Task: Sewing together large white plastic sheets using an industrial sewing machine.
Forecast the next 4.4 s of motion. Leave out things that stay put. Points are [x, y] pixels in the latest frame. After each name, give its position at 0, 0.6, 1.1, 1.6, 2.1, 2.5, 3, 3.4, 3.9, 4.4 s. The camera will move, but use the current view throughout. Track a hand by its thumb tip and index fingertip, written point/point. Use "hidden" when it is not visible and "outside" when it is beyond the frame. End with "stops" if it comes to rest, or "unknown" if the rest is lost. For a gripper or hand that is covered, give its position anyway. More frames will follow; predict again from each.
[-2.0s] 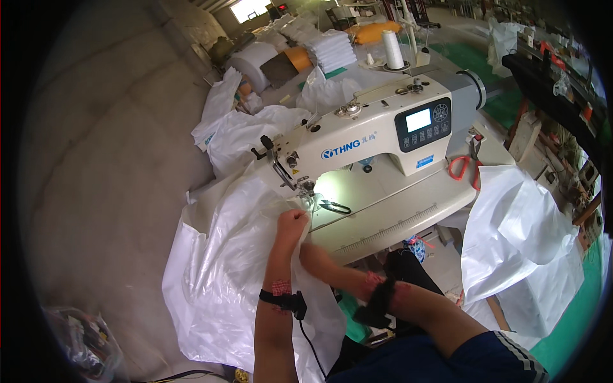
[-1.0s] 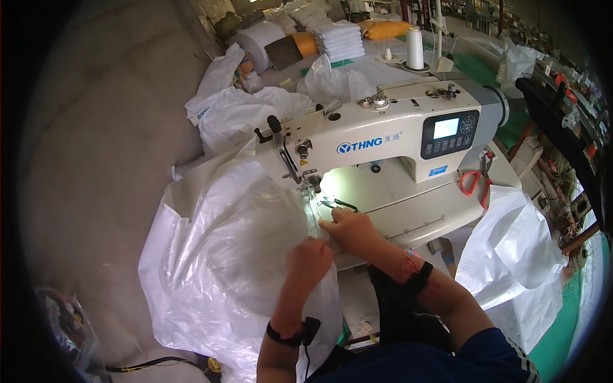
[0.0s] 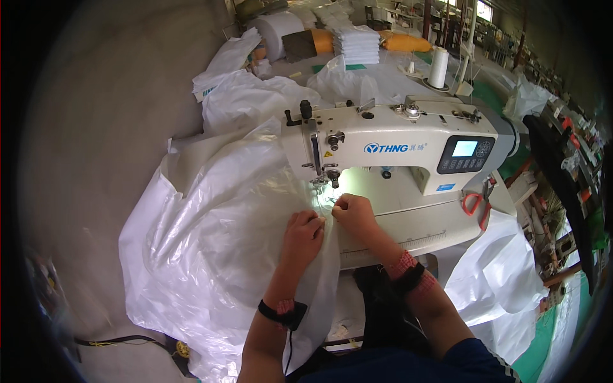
black thread snips: [362, 205] [362, 205] [362, 205] [362, 205] [362, 205] [362, 205] [352, 200] [347, 198] [340, 209] [324, 205]
left hand: [319, 228]/[321, 221] [323, 238]/[318, 223] [325, 233]/[322, 215] [319, 227]/[319, 213] [315, 217]/[316, 213] [314, 214]/[316, 206] [312, 218]/[313, 210] [317, 221]/[317, 215] [313, 210]/[312, 204] [293, 206]/[297, 204]
right hand: [333, 209]/[336, 211] [342, 197]/[343, 200] [331, 208]/[332, 210] [322, 191]/[320, 199] [327, 189]/[322, 193] [330, 197]/[331, 200] [343, 209]/[341, 203] [353, 211]/[356, 203] [341, 217]/[352, 212] [328, 213]/[335, 209]

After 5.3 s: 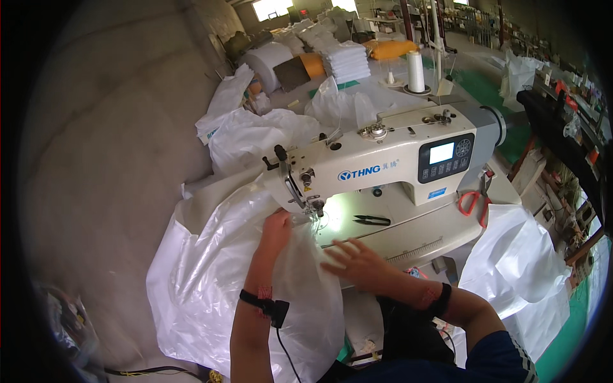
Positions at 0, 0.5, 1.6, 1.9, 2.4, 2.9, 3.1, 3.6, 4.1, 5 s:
large white plastic sheet: [235, 276] [241, 268] [235, 273] [234, 272] [235, 286] [235, 285] [236, 280] [244, 279] [239, 273] [231, 288]
left hand: [289, 217]/[293, 213] [304, 219]/[303, 209] [303, 220]/[302, 211] [304, 218]/[302, 212] [299, 236]/[295, 223] [301, 226]/[295, 217] [303, 221]/[297, 213] [314, 236]/[308, 223] [317, 227]/[311, 216] [287, 256]/[275, 240]
right hand: [346, 271]/[334, 257] [339, 295]/[333, 285] [490, 102]/[495, 93] [495, 106]/[490, 115] [389, 255]/[388, 251] [329, 259]/[332, 266] [341, 279]/[345, 287] [346, 285]/[350, 286] [334, 298]/[335, 280] [324, 283]/[328, 262]

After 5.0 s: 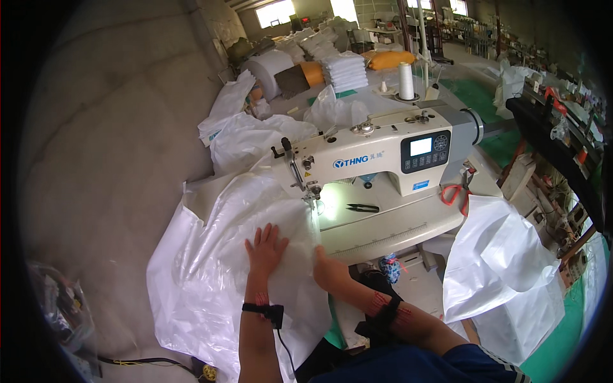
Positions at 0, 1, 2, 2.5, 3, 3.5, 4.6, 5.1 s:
large white plastic sheet: [233, 270] [235, 287] [237, 289] [239, 285] [238, 289] [237, 286] [231, 272] [239, 272]
left hand: [286, 242]/[275, 228] [323, 323]/[320, 322] [333, 305]/[328, 303] [334, 296]/[329, 293] [332, 298]/[326, 296] [331, 316]/[328, 314] [270, 299]/[256, 285] [252, 259]/[241, 248]
right hand: [319, 266]/[322, 248] [289, 323]/[282, 316] [332, 274]/[328, 269] [336, 274]/[332, 274] [336, 283]/[333, 285] [333, 288]/[332, 269] [317, 235]/[321, 234] [339, 267]/[342, 257]

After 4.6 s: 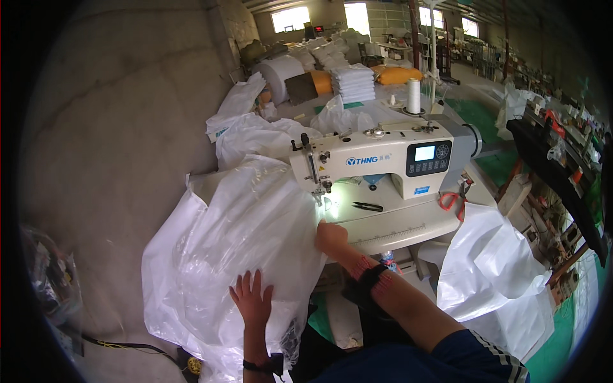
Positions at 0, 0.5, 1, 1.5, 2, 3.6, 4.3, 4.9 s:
large white plastic sheet: [235, 259] [242, 259] [243, 261] [246, 267] [256, 270] [238, 242] [233, 226] [240, 225]
left hand: [271, 288]/[258, 273] [256, 249]/[245, 238] [293, 264]/[288, 262] [331, 284]/[328, 284] [364, 325]/[360, 319] [236, 260]/[225, 243] [236, 237]/[229, 229] [314, 224]/[313, 221]
right hand: [322, 229]/[325, 230] [341, 261]/[344, 252] [345, 305]/[339, 305] [346, 302]/[339, 299] [349, 301]/[341, 304] [328, 241]/[329, 235] [325, 224]/[324, 217] [333, 231]/[326, 223]

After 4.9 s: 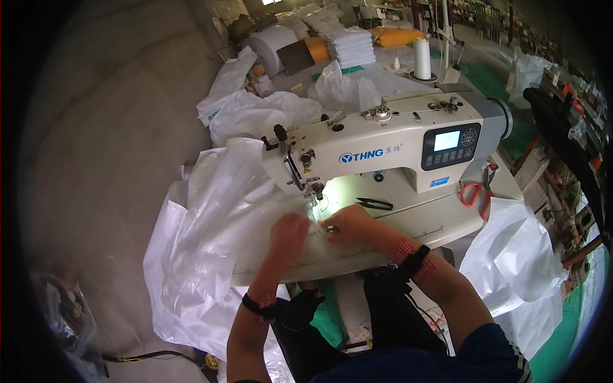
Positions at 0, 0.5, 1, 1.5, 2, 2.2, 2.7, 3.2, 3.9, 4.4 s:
large white plastic sheet: [222, 239] [222, 234] [218, 239] [219, 239] [219, 238] [219, 238] [219, 239] [218, 239] [212, 242] [205, 244]
left hand: [309, 227]/[306, 224] [309, 222]/[309, 219] [309, 214]/[307, 212] [313, 223]/[312, 218] [312, 217]/[310, 214] [310, 213]/[309, 212] [311, 220]/[307, 212] [309, 210]/[304, 209] [293, 215]/[285, 210] [235, 235]/[235, 231]
right hand: [331, 234]/[323, 224] [319, 218]/[323, 217] [319, 217]/[326, 216] [323, 214]/[324, 211] [319, 212]/[324, 210] [319, 213]/[323, 210] [318, 213]/[323, 211] [322, 208]/[328, 215] [336, 203]/[337, 211] [324, 245]/[323, 251]

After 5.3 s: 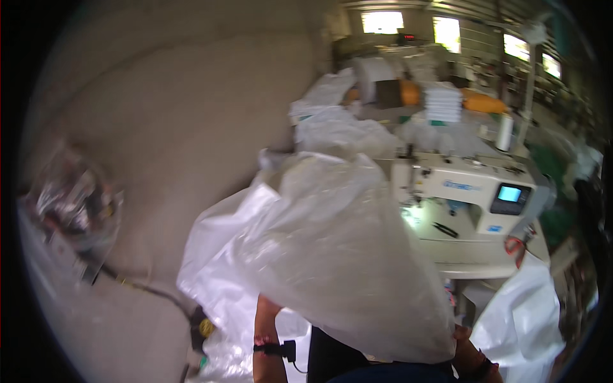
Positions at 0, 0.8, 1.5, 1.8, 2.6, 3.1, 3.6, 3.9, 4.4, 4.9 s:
large white plastic sheet: [311, 254] [287, 262] [297, 276] [302, 276] [308, 272] [311, 269] [309, 262] [310, 261] [310, 272] [315, 271]
left hand: [272, 279]/[271, 275] [161, 307]/[157, 307] [335, 243]/[328, 233] [380, 264]/[373, 260] [387, 242]/[392, 237] [382, 269]/[395, 265] [363, 334]/[355, 320] [360, 344]/[359, 339] [363, 355]/[360, 348] [340, 303]/[339, 296]
right hand: [442, 335]/[421, 329] [333, 341]/[334, 341] [370, 338]/[374, 333] [389, 291]/[395, 280] [397, 276]/[396, 272] [398, 284]/[402, 263] [398, 242]/[400, 238] [399, 237]/[401, 234] [373, 325]/[367, 326] [385, 336]/[379, 334]

